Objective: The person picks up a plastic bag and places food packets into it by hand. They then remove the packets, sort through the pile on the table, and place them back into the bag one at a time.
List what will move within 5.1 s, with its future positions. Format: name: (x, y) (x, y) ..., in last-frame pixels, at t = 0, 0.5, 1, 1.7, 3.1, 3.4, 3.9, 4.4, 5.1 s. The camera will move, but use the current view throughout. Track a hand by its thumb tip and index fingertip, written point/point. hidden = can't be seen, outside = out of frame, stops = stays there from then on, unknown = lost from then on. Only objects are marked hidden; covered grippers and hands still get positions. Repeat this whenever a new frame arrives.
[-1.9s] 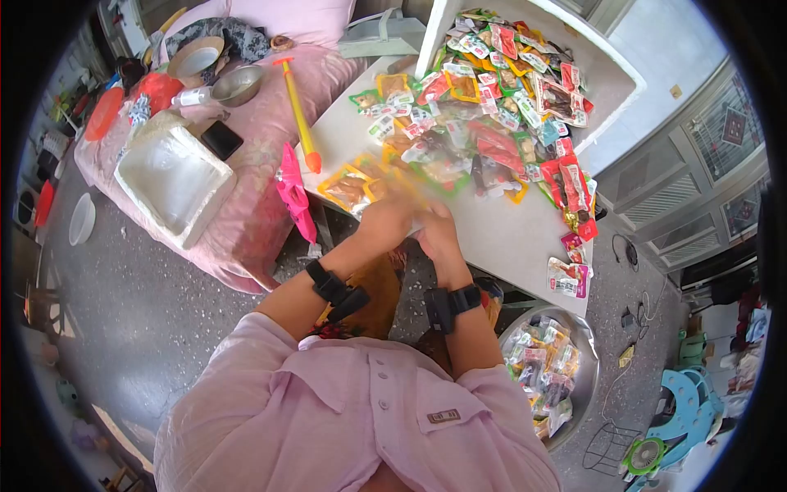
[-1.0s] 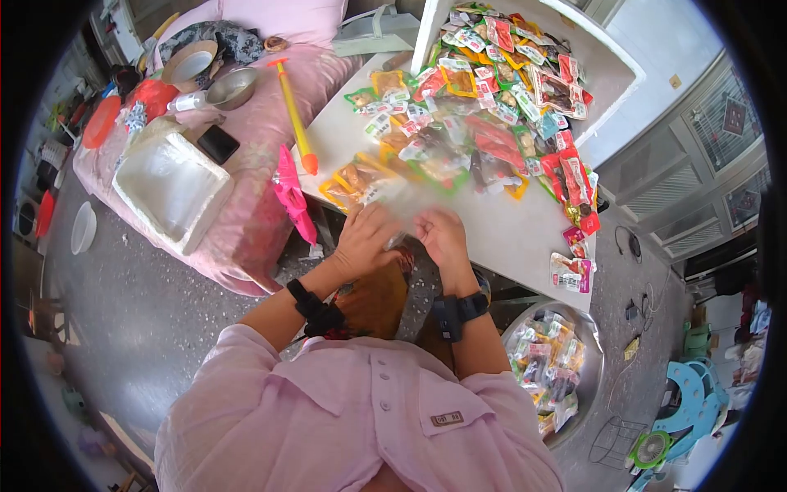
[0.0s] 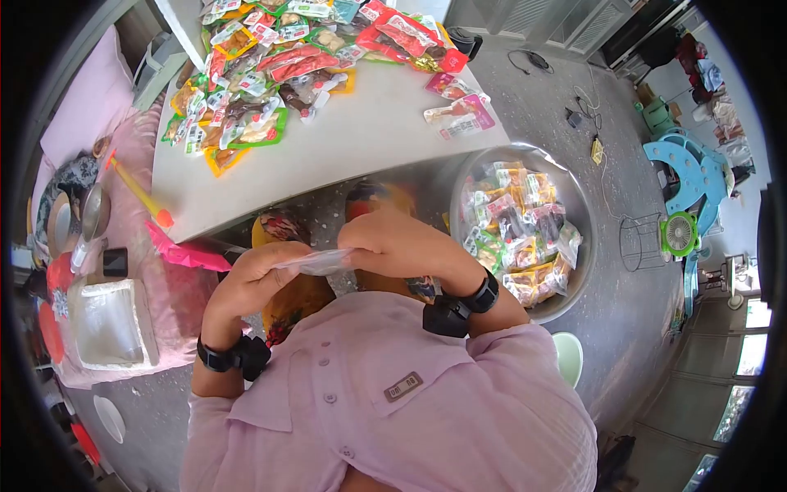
clear plastic bag of orange snack packets: (312, 262) (507, 223) (528, 194) hidden hidden hidden hidden hidden hidden
clear plastic zip bag: hidden hidden hidden hidden (115, 279) (213, 235) (224, 247) (234, 243) (195, 182)
left hand: (296, 268)/(307, 253) (282, 245)/(284, 234) (281, 250)/(282, 240) (213, 245)/(206, 235) (117, 309)/(123, 304) (213, 256)/(221, 257) (266, 252)/(248, 240) (274, 248)/(266, 246) (219, 202)/(216, 200)
right hand: (353, 257)/(355, 250) (517, 230)/(521, 231) (538, 191)/(540, 192) (392, 195)/(393, 191) (330, 211)/(330, 204) (249, 231)/(247, 231) (261, 227)/(259, 231) (273, 229)/(269, 234) (259, 155)/(260, 157)

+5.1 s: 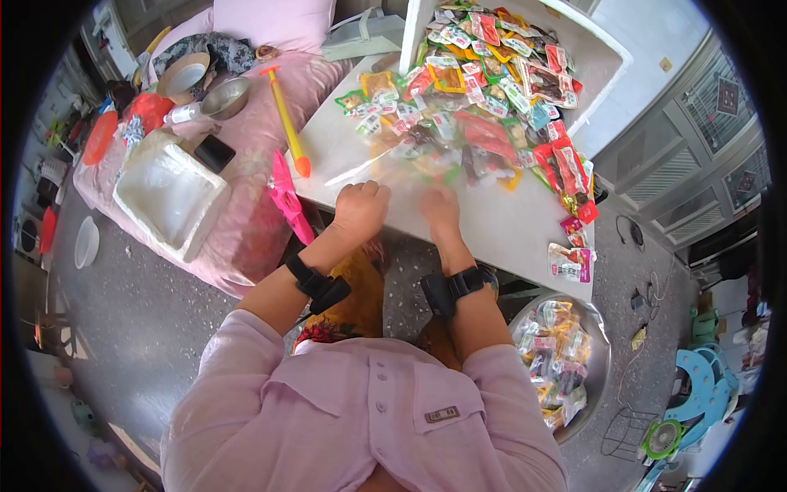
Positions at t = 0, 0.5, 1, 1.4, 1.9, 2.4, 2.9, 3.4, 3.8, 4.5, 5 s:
clear plastic zip bag: (373, 170) (374, 182) (372, 183) (368, 178) (368, 183) (370, 184) (369, 183) (367, 183) (369, 184) (365, 182) (358, 179)
green-edged snack packet: (433, 166) (433, 166) (460, 209) (435, 219) (432, 223) (429, 224) (440, 231) (437, 227) (428, 218) (362, 180) (356, 176)
left hand: (380, 201)/(379, 199) (394, 209)/(392, 207) (395, 208)/(393, 206) (395, 203)/(391, 202) (406, 213)/(397, 208) (409, 208)/(397, 204) (399, 206)/(395, 207) (418, 209)/(398, 211) (404, 213)/(399, 213) (403, 213)/(403, 209) (396, 216)/(393, 217)
right hand: (427, 190)/(425, 192) (436, 170)/(450, 156) (468, 230)/(468, 227) (411, 257)/(410, 254) (459, 217)/(475, 211) (440, 233)/(448, 203) (453, 230)/(451, 223) (451, 226)/(447, 220) (439, 217)/(437, 210) (414, 195)/(415, 189) (444, 164)/(450, 162)

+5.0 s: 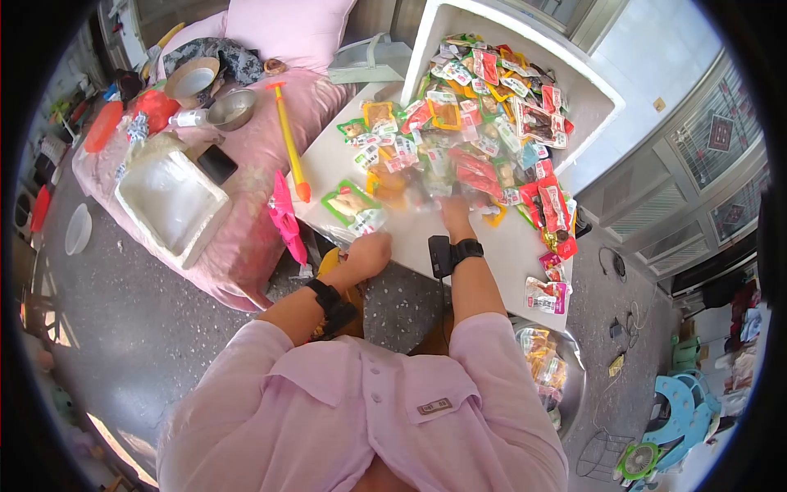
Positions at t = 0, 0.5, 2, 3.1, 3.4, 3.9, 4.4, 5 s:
clear plastic zip bag: (355, 210) (358, 214) (362, 223) (366, 225) (366, 223) (367, 227) (366, 228) (353, 219)
green-edged snack packet: (353, 207) (355, 210) (362, 219) (367, 220) (365, 219) (366, 222) (357, 216) hidden
green-edged snack packet: (443, 176) (464, 224) (437, 278) (444, 264) (431, 263) (413, 265) (367, 232) (342, 221)
left hand: (387, 246)/(384, 246) (389, 249)/(387, 248) (429, 275)/(430, 267) (394, 260)/(388, 261) (392, 255)/(387, 254) (400, 258)/(397, 256) (391, 258)/(388, 257) (386, 252)/(385, 248)
right hand: (435, 198)/(440, 196) (489, 228)/(489, 224) (452, 294)/(453, 279) (453, 275)/(458, 265) (440, 276)/(444, 263) (420, 272)/(420, 257) (401, 253)/(398, 253) (424, 208)/(430, 205)

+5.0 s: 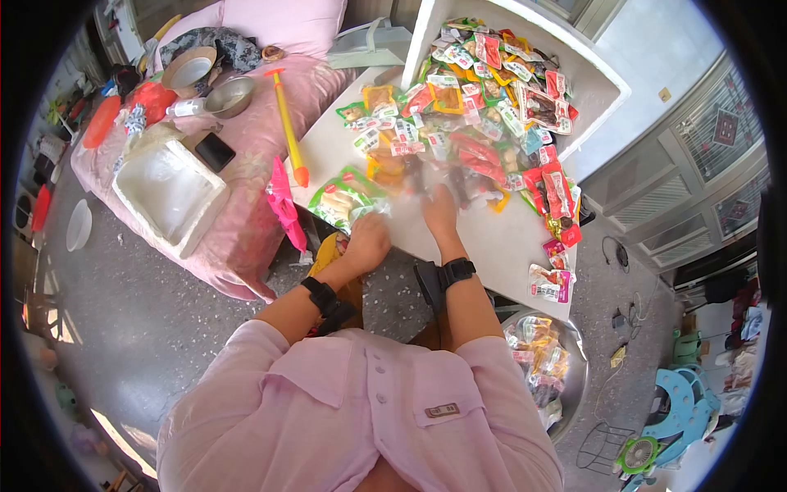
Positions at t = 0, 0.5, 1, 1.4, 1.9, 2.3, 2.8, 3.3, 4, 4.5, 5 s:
green-edged snack packet: hidden hidden hidden hidden hidden hidden (434, 139) (436, 153) (466, 202) (407, 263) (410, 249)
orange-edged snack packet: (386, 170) (386, 170) (391, 168) (395, 167) (402, 187) stops
right hand: (426, 192)/(431, 189) (433, 192)/(438, 179) (374, 166)/(372, 155) (394, 176)/(388, 167) (435, 152)/(439, 149) (432, 150)/(435, 144) (431, 152)/(436, 148) (428, 172)/(434, 167) (480, 215)/(477, 211) (433, 282)/(433, 275) (429, 252)/(428, 248)

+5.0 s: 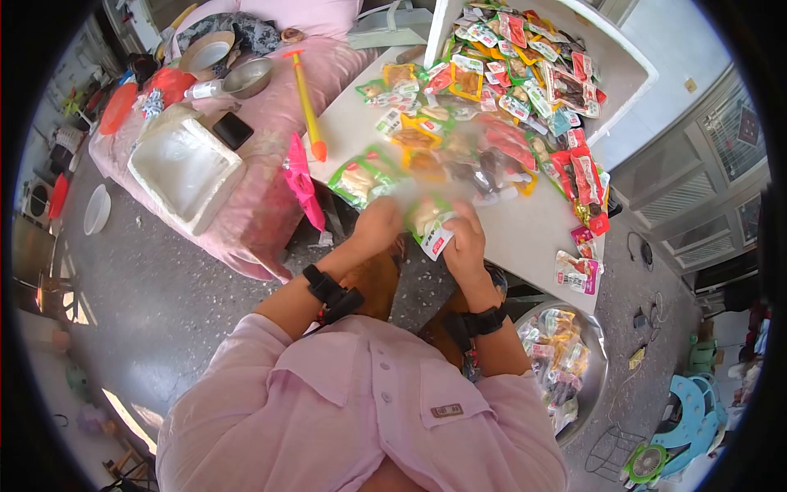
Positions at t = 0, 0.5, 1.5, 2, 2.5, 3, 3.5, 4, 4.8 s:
clear plastic zip bag: (370, 180) (373, 185) (377, 193) (377, 193) (374, 192) (393, 230) (452, 296) (550, 364) (569, 375)
green-edged snack packet: (430, 225) (440, 226) (409, 207) (380, 188) (378, 187) hidden hidden hidden hidden
left hand: (396, 213)/(395, 212) (405, 223)/(403, 221) (407, 236)/(405, 231) (405, 241)/(404, 236) (388, 253)/(397, 236) (382, 233)/(400, 222) (419, 276)/(430, 271) (390, 262)/(397, 255) (394, 260)/(398, 254)
right hand: (452, 229)/(450, 224) (462, 237)/(457, 228) (421, 232)/(418, 230) (403, 214)/(403, 215) (412, 231)/(408, 225) (435, 242)/(455, 203) (475, 320)/(483, 317) (555, 370)/(552, 372) (586, 379)/(585, 378)

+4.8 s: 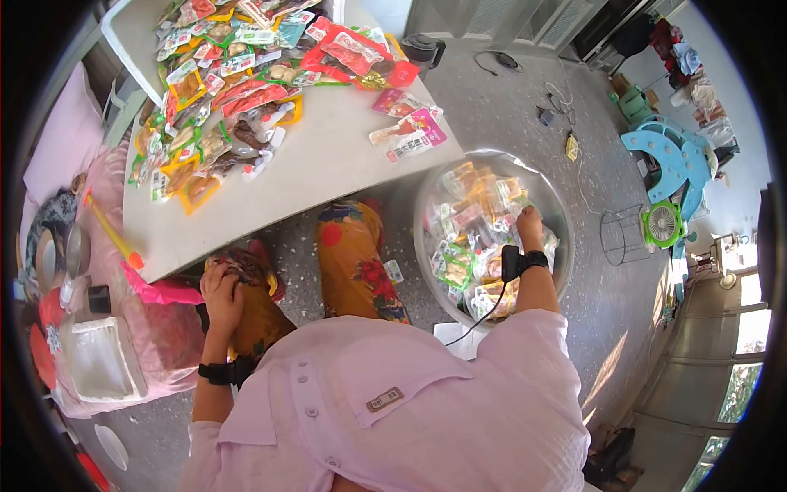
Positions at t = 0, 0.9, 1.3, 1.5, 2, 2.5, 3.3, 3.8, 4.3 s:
clear plastic zip bag: hidden hidden (100, 357) (90, 355) (140, 301) (166, 266) (175, 232) stops
clear packet of dark meat snack: (236, 160) (236, 160) (236, 160) (236, 160) (236, 160) (236, 160) (243, 169) (266, 198) (246, 217)
left hand: (236, 286)/(234, 279) (110, 341)/(98, 337) (113, 370)/(115, 368) (104, 368)/(106, 369) (166, 314)/(151, 298) (206, 284)/(190, 263) (212, 242)/(208, 241) (211, 234)/(209, 234) (205, 231)/(207, 232)
right hand: (524, 212)/(523, 212) (325, 251)/(320, 241) (325, 252)/(320, 243) (322, 252)/(316, 243) (213, 286)/(213, 261) (204, 261)/(202, 259) (265, 175)/(262, 165) (286, 188)/(286, 184) (276, 217)/(270, 216)

